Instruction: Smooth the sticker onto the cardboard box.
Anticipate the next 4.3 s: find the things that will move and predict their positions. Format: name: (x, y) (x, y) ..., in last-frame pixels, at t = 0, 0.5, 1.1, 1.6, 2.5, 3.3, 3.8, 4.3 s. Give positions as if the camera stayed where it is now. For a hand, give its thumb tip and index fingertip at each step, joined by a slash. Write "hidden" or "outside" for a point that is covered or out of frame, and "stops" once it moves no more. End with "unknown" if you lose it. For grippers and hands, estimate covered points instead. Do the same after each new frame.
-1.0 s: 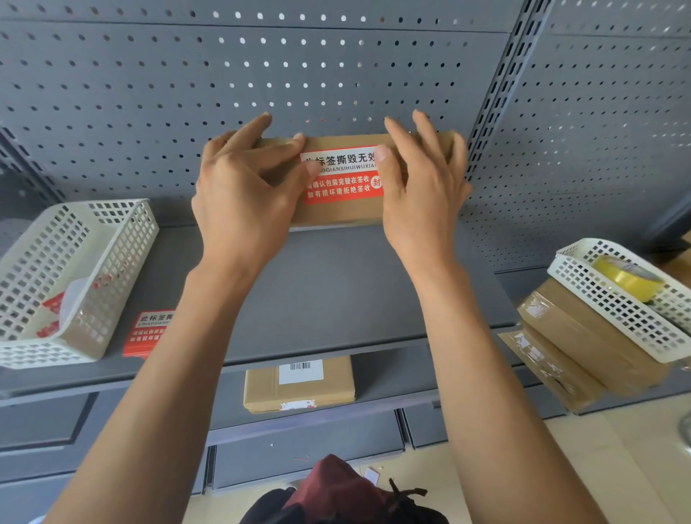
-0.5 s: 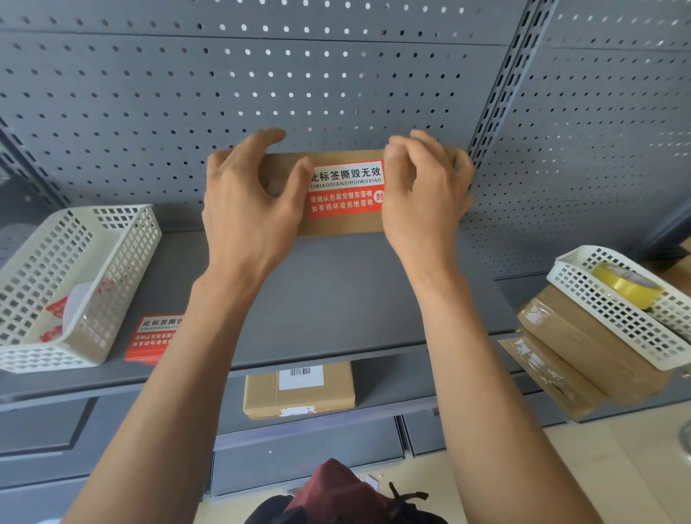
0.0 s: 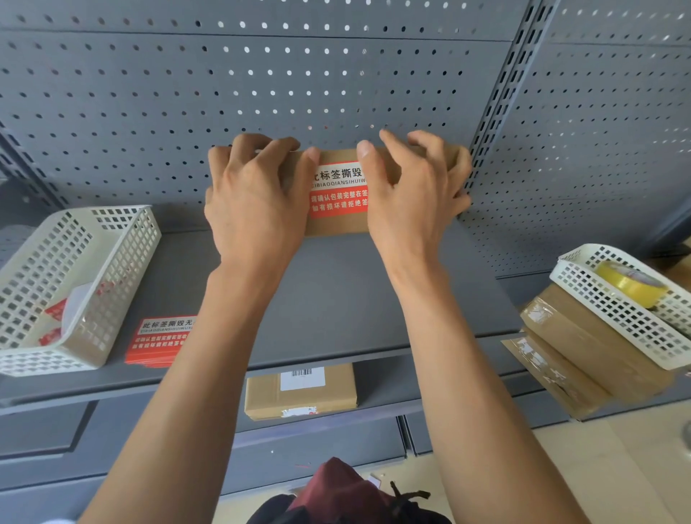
flat cardboard box with red and white sticker: (337, 192) (343, 193) (341, 194) (338, 194) (343, 206) (332, 240) (328, 256) (327, 261)
left hand: (310, 147)/(296, 149) (287, 148)/(293, 146) (321, 165)/(294, 137) (330, 182)/(290, 127) (323, 224)/(299, 141) (284, 294)/(289, 227) (288, 331)/(293, 277) (297, 328)/(291, 279)
right hand: (366, 140)/(382, 133) (402, 148)/(389, 143) (381, 152)/(388, 139) (379, 163)/(394, 137) (378, 216)/(388, 149) (400, 287)/(382, 235) (391, 333)/(371, 288) (407, 328)/(405, 284)

